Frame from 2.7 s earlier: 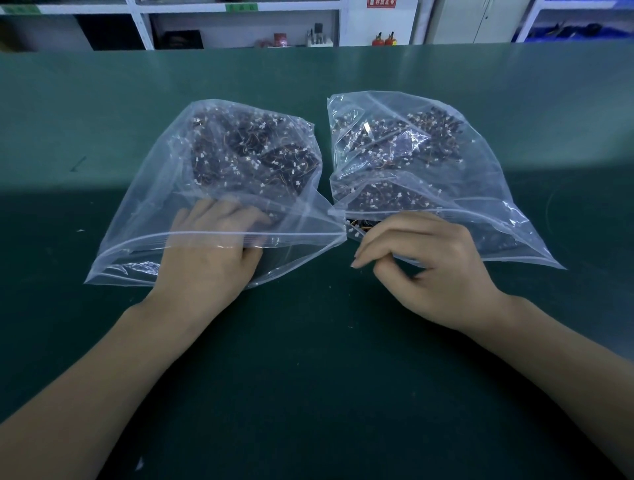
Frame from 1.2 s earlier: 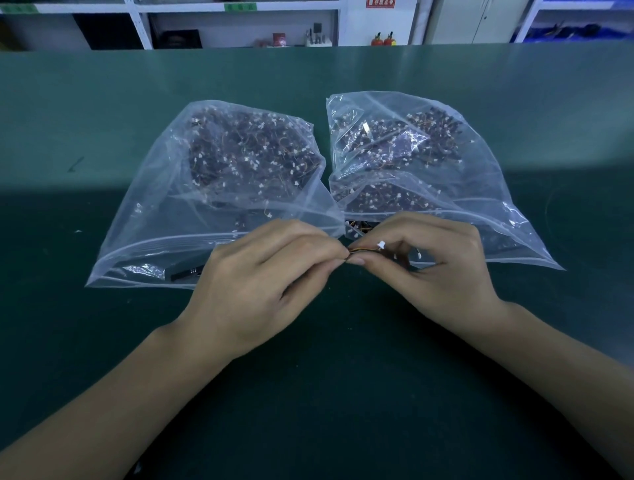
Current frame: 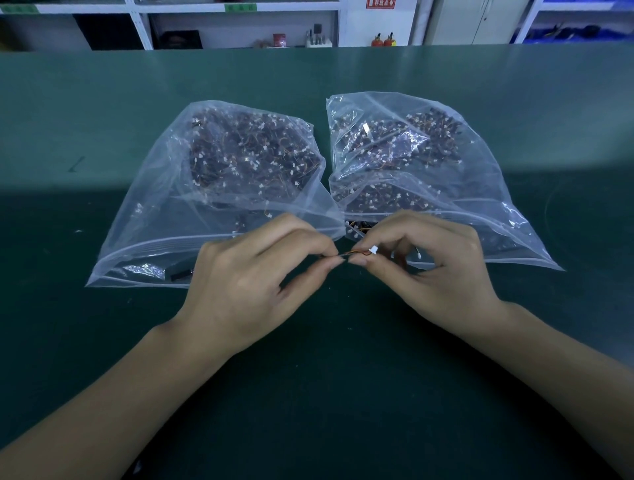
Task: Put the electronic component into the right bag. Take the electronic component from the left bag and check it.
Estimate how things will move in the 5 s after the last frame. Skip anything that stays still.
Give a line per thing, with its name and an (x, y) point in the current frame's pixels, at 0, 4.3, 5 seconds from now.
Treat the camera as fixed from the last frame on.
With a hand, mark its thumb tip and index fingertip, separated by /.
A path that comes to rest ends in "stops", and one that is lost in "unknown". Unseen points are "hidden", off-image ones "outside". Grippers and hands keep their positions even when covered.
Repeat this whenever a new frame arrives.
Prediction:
left hand: (325, 247)/(320, 251) (327, 241)/(317, 238) (328, 247)/(317, 247)

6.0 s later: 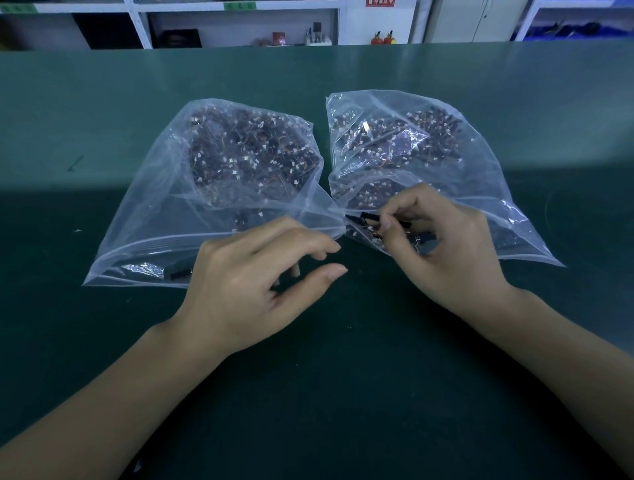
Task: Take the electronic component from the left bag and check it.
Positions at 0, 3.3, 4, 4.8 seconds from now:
left hand: (327, 250)/(322, 246) (279, 237)/(285, 233) (307, 231)/(309, 235) (315, 237)/(322, 232)
right hand: (388, 220)/(389, 220) (371, 235)/(357, 230) (352, 255)/(354, 230) (364, 241)/(360, 240)

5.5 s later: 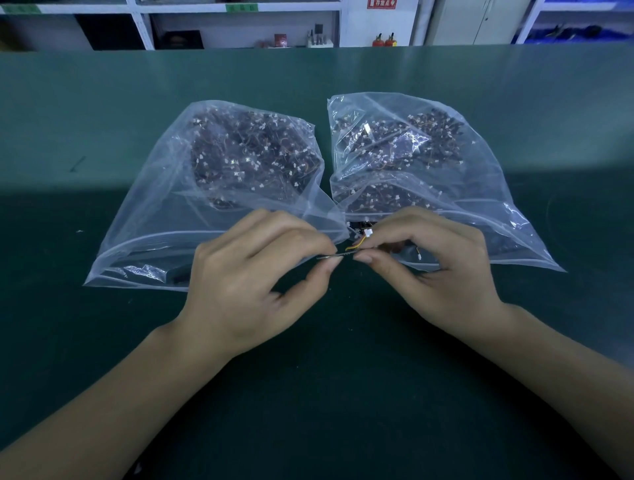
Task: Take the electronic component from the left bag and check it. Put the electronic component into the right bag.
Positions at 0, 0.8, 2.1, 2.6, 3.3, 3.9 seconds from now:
small black circuit board with wire: (346, 252) (346, 256) (386, 225) (390, 222) hidden hidden
left hand: (319, 242)/(315, 248) (323, 244)/(318, 250) (272, 239)/(275, 226) (276, 236)/(279, 233) (287, 229)/(296, 222) (318, 240)/(325, 230)
right hand: (361, 248)/(363, 245) (362, 248)/(363, 246) (394, 230)/(385, 226) (408, 226)/(392, 220) (416, 238)/(380, 232) (355, 251)/(351, 242)

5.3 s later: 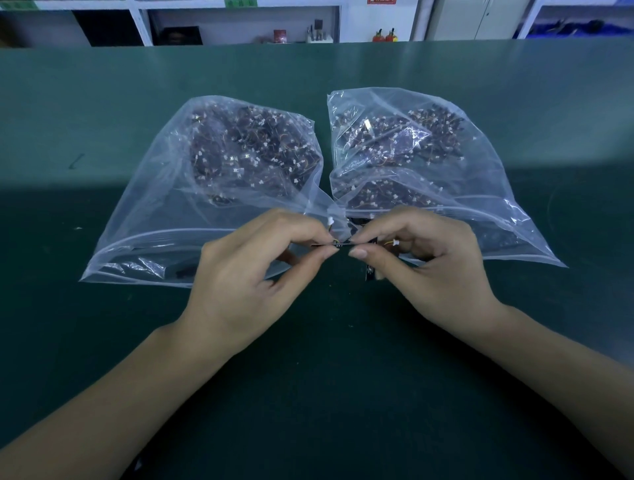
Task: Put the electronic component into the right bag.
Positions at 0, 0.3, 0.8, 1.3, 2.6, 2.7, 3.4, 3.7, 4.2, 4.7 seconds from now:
small black circuit board with wire: (341, 244) (341, 246) (342, 248) (343, 251) (351, 235) (350, 235) (348, 235) (348, 235) (348, 238) (343, 247)
small black circuit board with wire: (372, 261) (372, 261) (373, 260) (371, 261) (380, 212) (384, 212) (385, 207) hidden hidden hidden
left hand: (321, 242)/(317, 236) (324, 244)/(318, 240) (330, 246)/(324, 237) (339, 255)/(328, 243) (321, 242)/(330, 227) (319, 240)/(328, 226) (316, 240)/(324, 232) (316, 240)/(324, 234) (317, 242)/(325, 232) (317, 242)/(319, 236)
right hand: (356, 248)/(356, 235) (356, 247)/(354, 239) (358, 247)/(357, 244) (358, 246)/(357, 245) (392, 220)/(403, 222) (396, 221)/(411, 224) (406, 223)/(415, 225) (397, 222)/(393, 219) (388, 215)/(375, 207) (362, 244)/(359, 239)

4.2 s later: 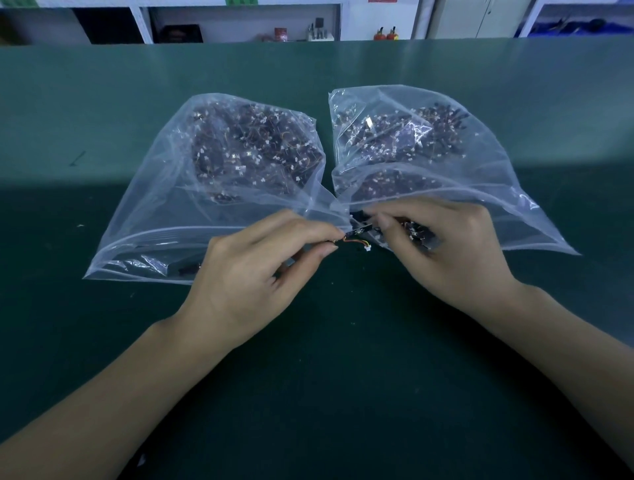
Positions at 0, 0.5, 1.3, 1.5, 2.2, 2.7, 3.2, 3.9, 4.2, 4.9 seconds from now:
small black circuit board with wire: (351, 236) (346, 244) (344, 246) (344, 246) (344, 247) (369, 221) (384, 215) hidden hidden hidden
small black circuit board with wire: hidden hidden hidden hidden hidden hidden hidden (276, 241) (277, 243) (282, 258)
left hand: (319, 239)/(328, 230) (319, 240)/(321, 233) (320, 243)/(320, 243) (319, 242)/(321, 243) (320, 243)/(320, 244) (325, 241)/(323, 225) (302, 214)/(260, 268) (287, 240)/(268, 232) (292, 241)/(271, 238) (297, 264)/(290, 262)
right hand: (390, 213)/(377, 205) (364, 242)/(362, 237) (363, 242)/(361, 242) (365, 242)/(361, 242) (364, 244)/(361, 245) (378, 224)/(383, 230) (399, 214)/(393, 211) (396, 225)/(374, 218) (392, 226)/(367, 222) (390, 229)/(363, 228)

